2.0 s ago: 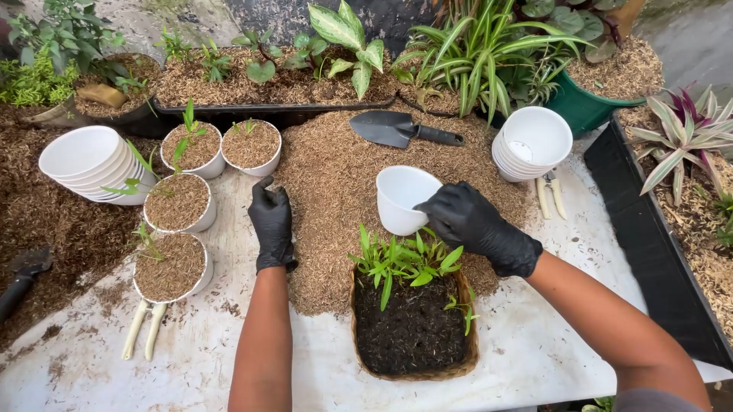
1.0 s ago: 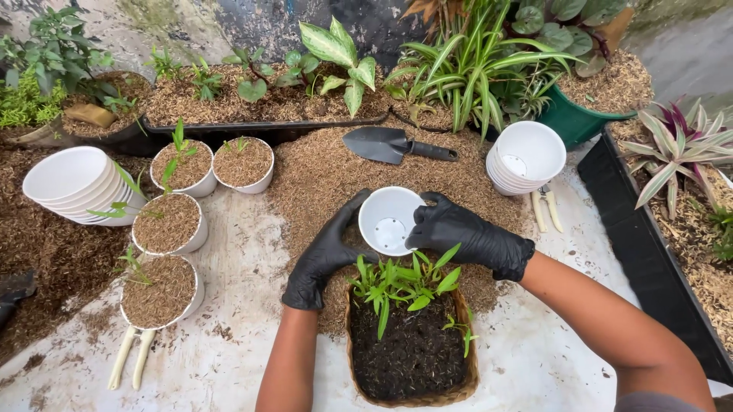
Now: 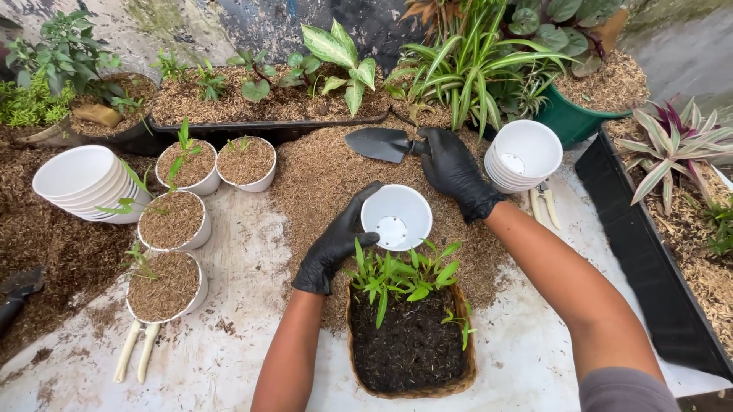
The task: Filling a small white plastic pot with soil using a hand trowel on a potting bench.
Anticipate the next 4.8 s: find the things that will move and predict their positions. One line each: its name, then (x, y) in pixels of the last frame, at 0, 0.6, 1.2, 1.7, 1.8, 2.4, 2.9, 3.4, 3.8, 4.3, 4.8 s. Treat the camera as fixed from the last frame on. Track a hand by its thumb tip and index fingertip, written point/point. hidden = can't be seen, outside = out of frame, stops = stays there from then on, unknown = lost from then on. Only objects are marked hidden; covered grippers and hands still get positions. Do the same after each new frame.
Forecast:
black hand trowel: (399, 145) (517, 209) (507, 220) (486, 213) (476, 210) (500, 233) (497, 214) (521, 224) (498, 218) (477, 213) (509, 229)
left hand: (384, 239)/(380, 186) (390, 256)/(378, 189) stops
right hand: (423, 156)/(418, 131) (527, 220)/(535, 220) (519, 226)/(517, 226) (512, 231)/(509, 215) (500, 230)/(501, 210) (514, 239)/(521, 241) (519, 229)/(518, 219) (541, 238)/(541, 231) (514, 229)/(513, 223) (504, 232)/(501, 210) (523, 237)/(529, 233)

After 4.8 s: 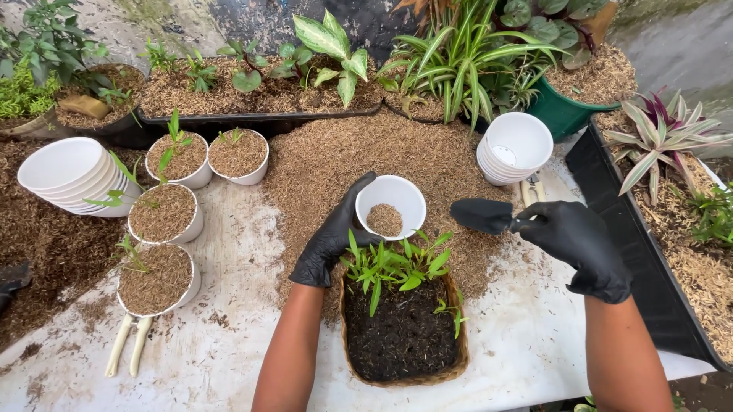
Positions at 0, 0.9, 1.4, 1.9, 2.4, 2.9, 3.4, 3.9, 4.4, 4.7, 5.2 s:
black hand trowel: (500, 219) (478, 190) (484, 207) (484, 202) (453, 156) (442, 173) (409, 185) (409, 183) (399, 186) (399, 191) (419, 190)
right hand: (514, 226)/(520, 223) (506, 212)/(502, 190) (494, 216)/(499, 211) (502, 220)/(504, 204) (451, 178)/(453, 141) (420, 174)/(421, 163) (408, 189)/(406, 190) (412, 184)/(406, 185) (394, 186)/(387, 188) (394, 197)/(395, 200) (419, 190)/(419, 192)

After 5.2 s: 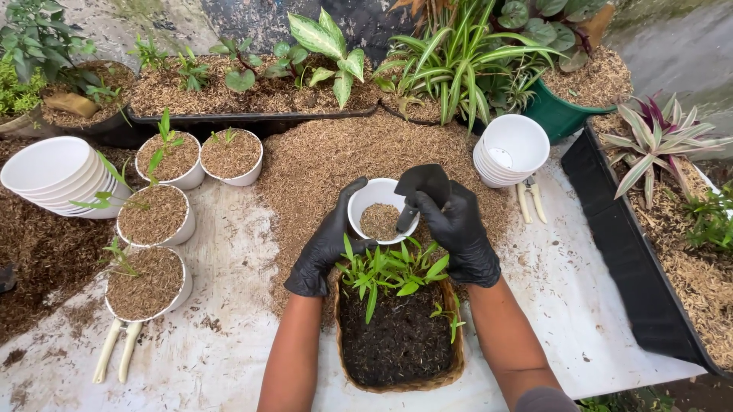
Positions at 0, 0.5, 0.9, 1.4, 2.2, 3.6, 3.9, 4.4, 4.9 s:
black hand trowel: (418, 193) (420, 189) (414, 186) (405, 191) (404, 191) (393, 198) (404, 196) (408, 193) (401, 194)
right hand: (418, 193)/(418, 196) (417, 187)/(415, 189) (412, 186)/(411, 188) (404, 191)/(400, 193) (395, 187)/(387, 182) (386, 198)/(383, 192) (404, 197)/(402, 201) (404, 193)/(404, 196) (399, 190)/(395, 188)

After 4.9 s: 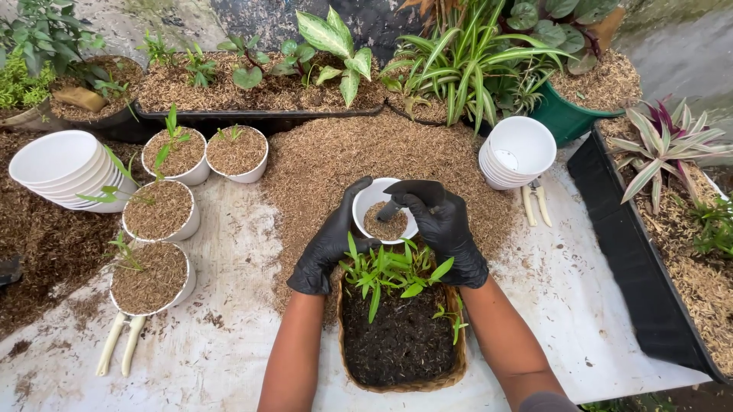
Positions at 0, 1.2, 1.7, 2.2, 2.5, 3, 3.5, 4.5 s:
black hand trowel: (407, 195) (417, 187) (410, 192) (405, 194) (403, 188) (509, 211) (499, 225) (524, 242)
right hand: (404, 190)/(400, 188) (412, 183)/(408, 183) (406, 187)/(399, 184) (386, 199)/(392, 189) (391, 211)/(391, 189) (523, 229)/(520, 223) (510, 235)/(507, 227) (544, 253)/(534, 242)

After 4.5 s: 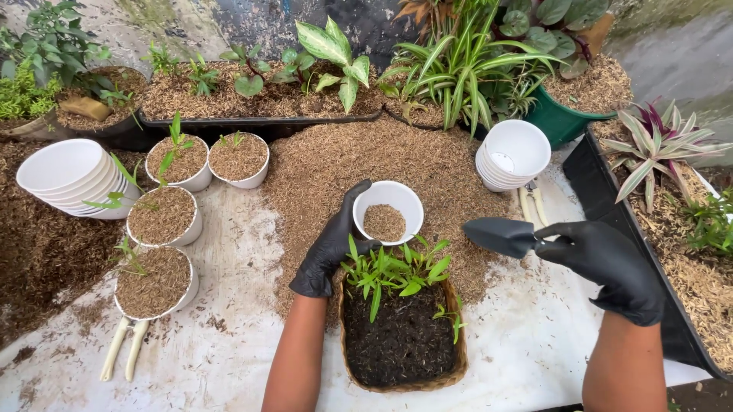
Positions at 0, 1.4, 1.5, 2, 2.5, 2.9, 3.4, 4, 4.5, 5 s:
black hand trowel: (521, 240) (523, 236) (528, 244) (503, 225) (487, 195) (553, 244) (530, 235) (494, 205) (550, 231) (531, 237)
right hand: (541, 251)/(530, 240) (540, 246)/(538, 238) (546, 255)/(540, 245) (517, 237)/(513, 226) (498, 214)/(503, 194) (566, 251)/(565, 248) (542, 249)/(539, 239) (505, 223)/(511, 201) (557, 243)/(559, 236) (539, 248)/(537, 240)

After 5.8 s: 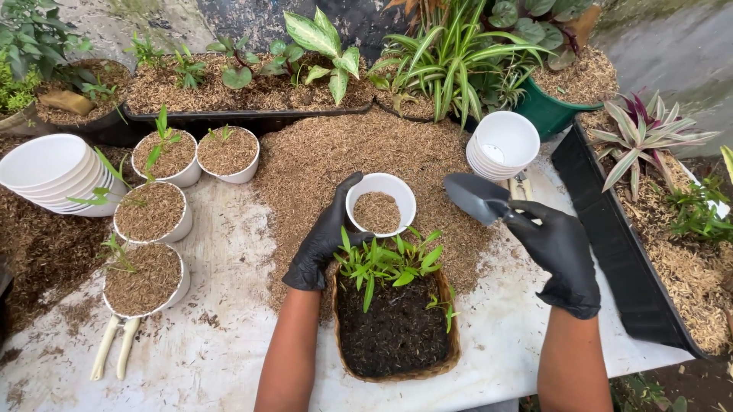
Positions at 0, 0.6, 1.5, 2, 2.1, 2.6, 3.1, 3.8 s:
black hand trowel: (495, 205) (515, 246) (457, 175) (450, 158) (438, 172) (413, 176) (401, 183) (395, 183)
right hand: (501, 217)/(508, 204) (528, 255)/(523, 248) (473, 188)/(479, 169) (440, 168)/(440, 158) (422, 172)/(426, 159) (410, 177)/(407, 176) (398, 178)/(392, 181) (389, 182)/(381, 182)

